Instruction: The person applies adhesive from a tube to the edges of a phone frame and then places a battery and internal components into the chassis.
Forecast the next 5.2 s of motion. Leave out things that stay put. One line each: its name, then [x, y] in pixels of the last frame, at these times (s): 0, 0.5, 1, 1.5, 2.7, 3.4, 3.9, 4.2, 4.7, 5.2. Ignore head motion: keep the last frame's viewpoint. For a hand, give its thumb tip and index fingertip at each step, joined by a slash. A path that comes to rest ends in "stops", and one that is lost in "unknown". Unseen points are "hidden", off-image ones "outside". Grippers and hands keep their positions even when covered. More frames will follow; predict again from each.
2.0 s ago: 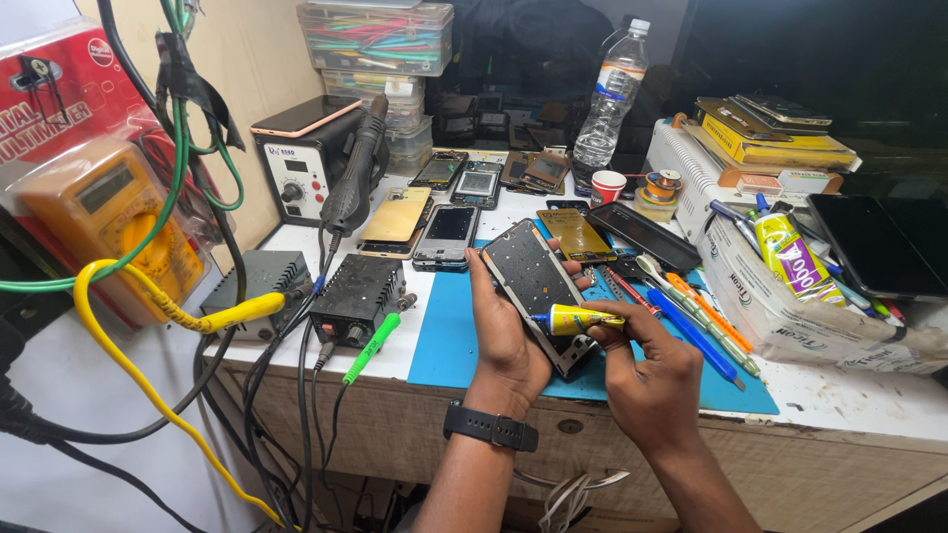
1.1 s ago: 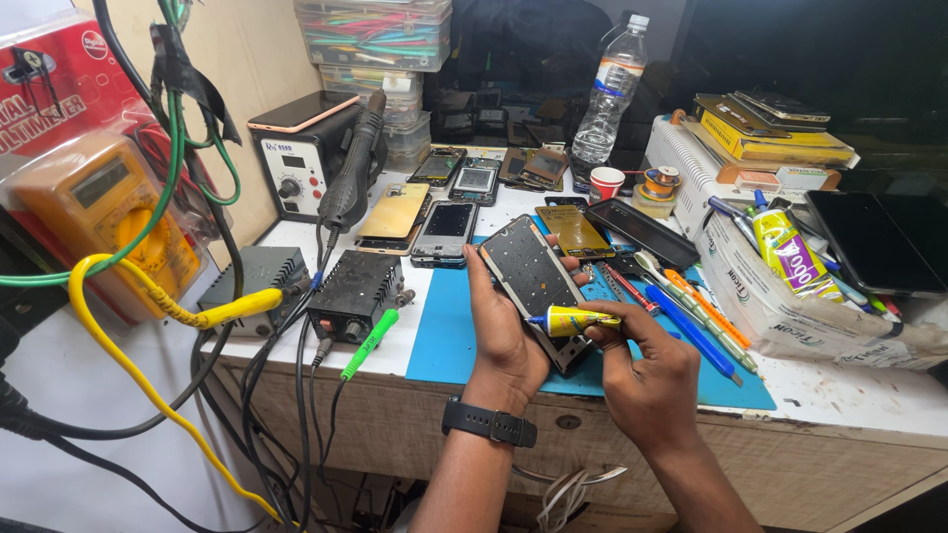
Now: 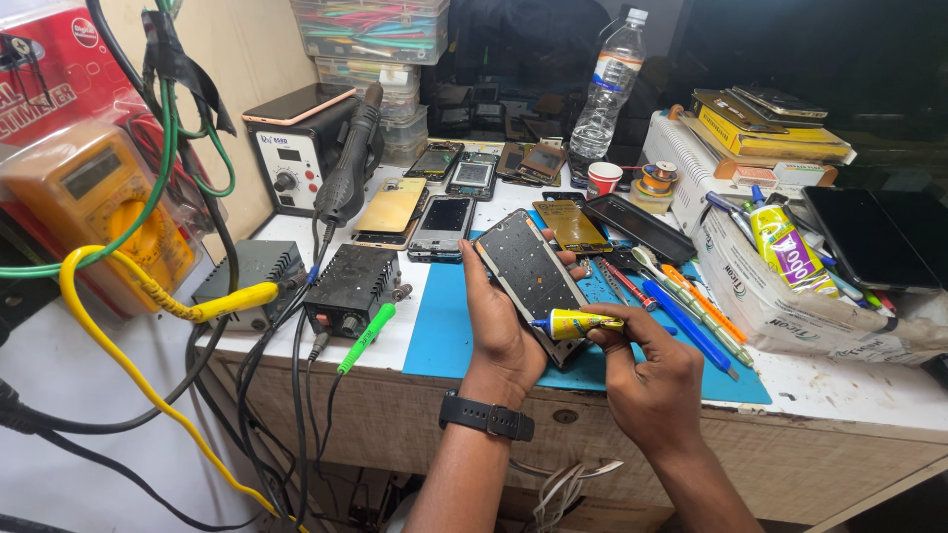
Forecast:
small yellow glue tube with blue nozzle: [575, 323] [579, 330] [586, 339] [593, 348] [596, 353] [601, 364] [607, 362] [612, 361] [617, 358] [626, 350]
right hand: [609, 334]/[592, 305] [613, 341]/[597, 313] [622, 352]/[605, 321] [626, 357]/[609, 331] [641, 366]/[614, 335] [650, 373]/[618, 346] [656, 374]/[622, 346] [660, 370]/[629, 343] [663, 367]/[633, 342] [671, 362]/[644, 335]

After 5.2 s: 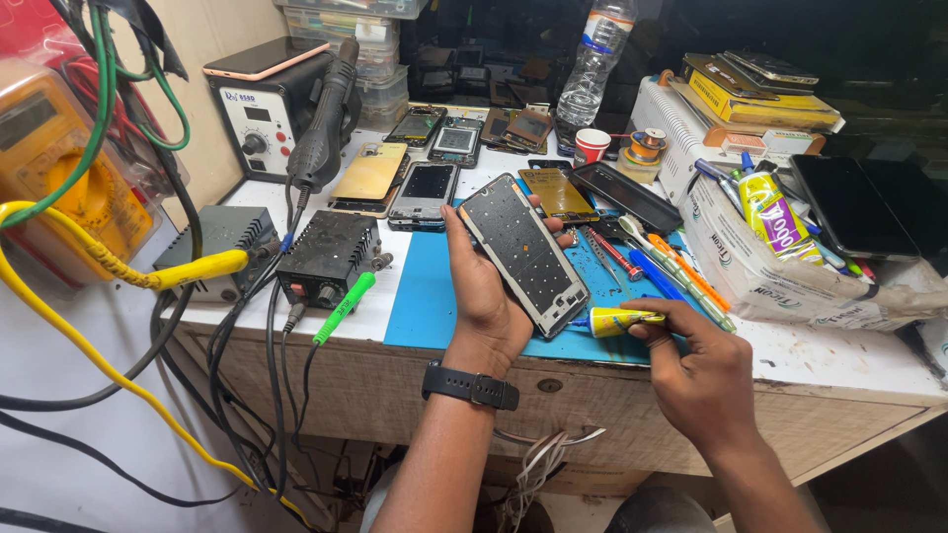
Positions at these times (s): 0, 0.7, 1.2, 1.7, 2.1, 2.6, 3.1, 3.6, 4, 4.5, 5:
black and silver phone frame: [523, 255] [525, 258] [542, 258] [544, 263] [545, 265] [546, 266] [548, 263] [550, 260] [562, 260] stops
small yellow glue tube with blue nozzle: [615, 320] [596, 163] [585, 184] [582, 191] [582, 192] [581, 191] [587, 189] [589, 188] [586, 192] stops
left hand: [439, 209]/[532, 197] [440, 210]/[535, 197] [459, 206]/[549, 192] [465, 206]/[553, 197] [466, 207]/[554, 197] [467, 208]/[556, 198] [469, 207]/[556, 198] [491, 207]/[557, 201] [525, 209]/[558, 210] stops
right hand: [660, 332]/[634, 304] [611, 176]/[620, 155] [598, 201]/[608, 174] [594, 204]/[600, 178] [595, 202]/[602, 180] [596, 202]/[602, 180] [603, 198]/[609, 176] [604, 199]/[609, 177] [600, 204]/[606, 181] stops

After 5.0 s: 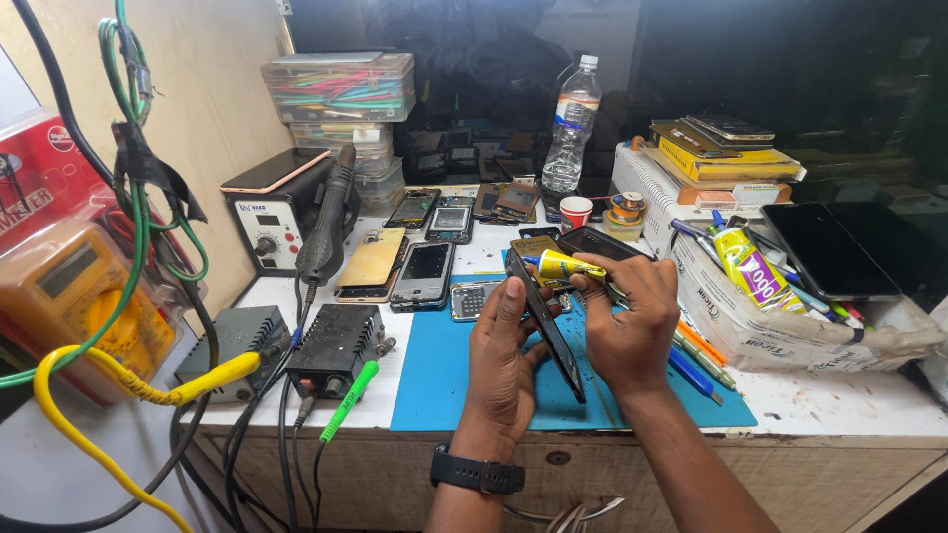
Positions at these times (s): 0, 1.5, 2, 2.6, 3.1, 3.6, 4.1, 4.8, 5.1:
small yellow glue tube with blue nozzle: [561, 266] [566, 280] [568, 287] [572, 288] [574, 291] [573, 293] [576, 297] stops
right hand: [579, 273]/[578, 254] [582, 286]/[583, 267] [585, 294]/[584, 276] [592, 295]/[588, 277] [594, 300]/[591, 281] [592, 300]/[592, 283] [590, 304]/[593, 288] [592, 310]/[595, 295] [594, 310]/[597, 295]

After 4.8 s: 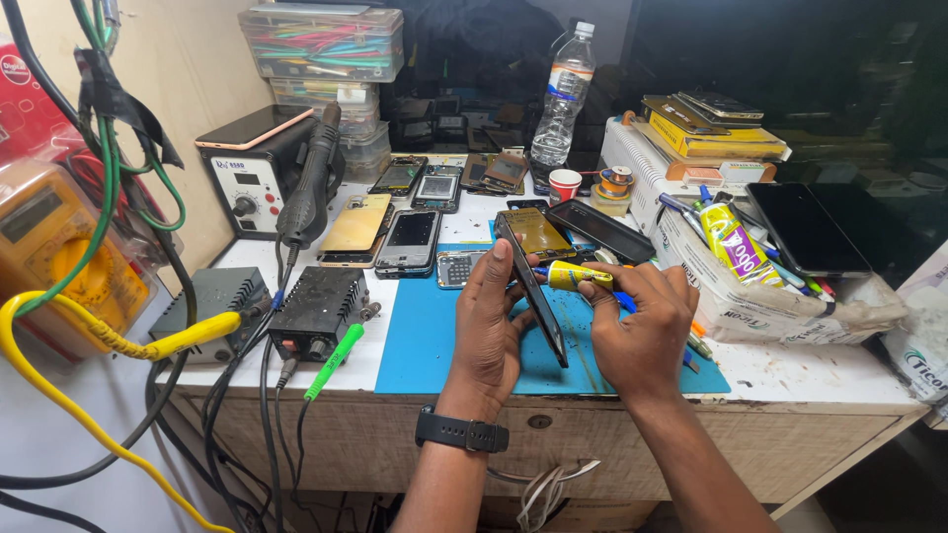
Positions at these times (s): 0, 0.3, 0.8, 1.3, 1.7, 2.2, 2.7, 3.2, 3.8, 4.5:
small yellow glue tube with blue nozzle: [570, 277] [571, 277] [575, 283] [576, 288] [579, 291] [579, 293] [582, 297] [584, 303] [587, 310] [592, 319]
right hand: [585, 284]/[589, 269] [587, 284]/[590, 270] [589, 289]/[592, 274] [591, 294]/[594, 279] [594, 297]/[596, 282] [595, 301]/[596, 287] [596, 304]/[598, 289] [598, 309]/[602, 296] [601, 315]/[605, 302] [609, 323]/[613, 311]

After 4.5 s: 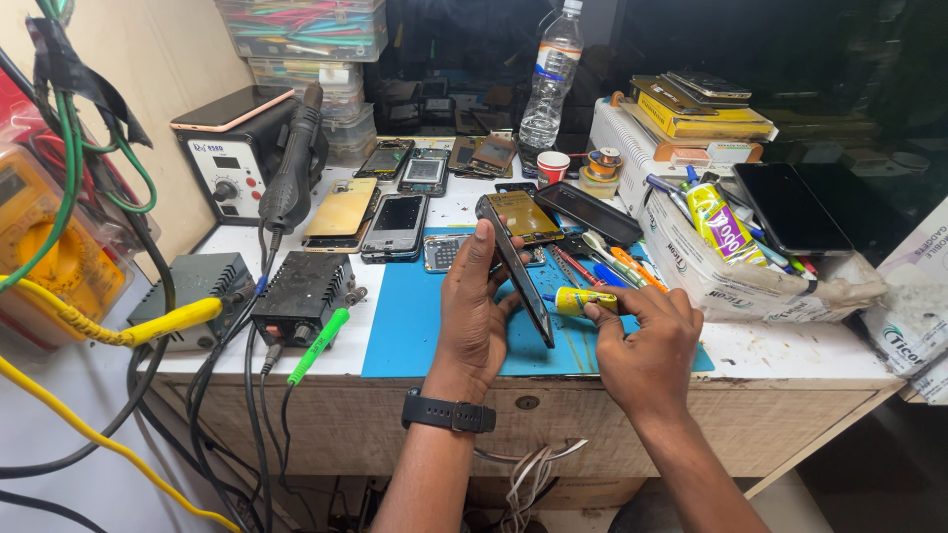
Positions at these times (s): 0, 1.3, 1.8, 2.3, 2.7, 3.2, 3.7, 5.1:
black and silver phone frame: [517, 271] [516, 269] [520, 270] [519, 271] [499, 270] [477, 274] stops
small yellow glue tube with blue nozzle: [578, 302] [584, 311] [584, 311] [582, 307] [598, 288] [589, 301] [582, 304] [565, 326]
left hand: [480, 231]/[509, 227] [479, 230]/[507, 225] [491, 232]/[517, 226] [492, 234]/[520, 228] [449, 225]/[499, 225] [409, 237]/[475, 217] [412, 234]/[481, 212] [414, 234]/[482, 211]
right hand: [595, 306]/[598, 294] [602, 314]/[601, 303] [600, 313]/[601, 303] [599, 308]/[597, 292] [611, 294]/[608, 274] [609, 310]/[602, 284] [612, 314]/[595, 287] [594, 335]/[579, 310]

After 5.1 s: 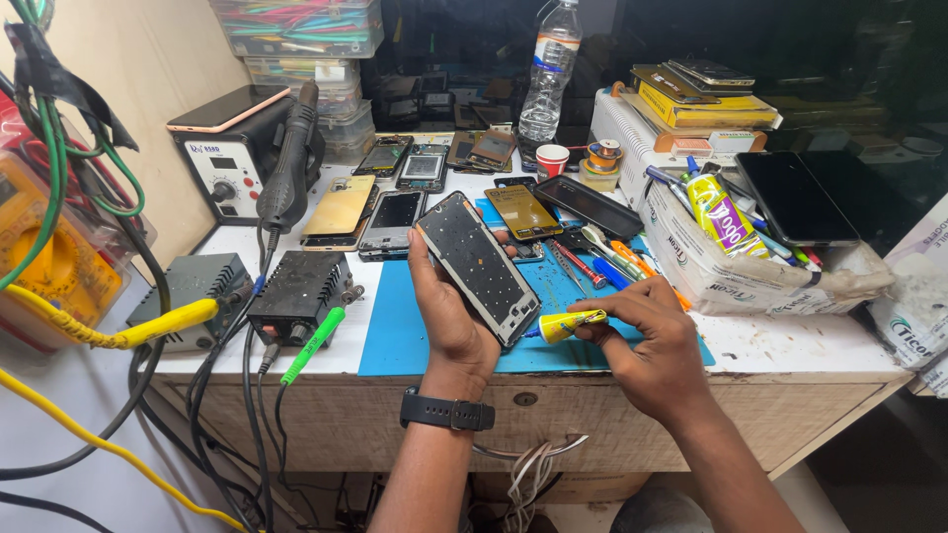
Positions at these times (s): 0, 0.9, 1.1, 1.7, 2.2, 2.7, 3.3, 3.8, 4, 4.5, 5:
small yellow glue tube with blue nozzle: [563, 324] [559, 328] [565, 323] [565, 324] [571, 317] [571, 316] [575, 313] stops
right hand: [593, 333]/[577, 308] [597, 336]/[574, 312] [594, 331]/[577, 308] [593, 328]/[578, 305] [597, 325]/[583, 302] [600, 323]/[585, 300] [600, 320]/[589, 296] stops

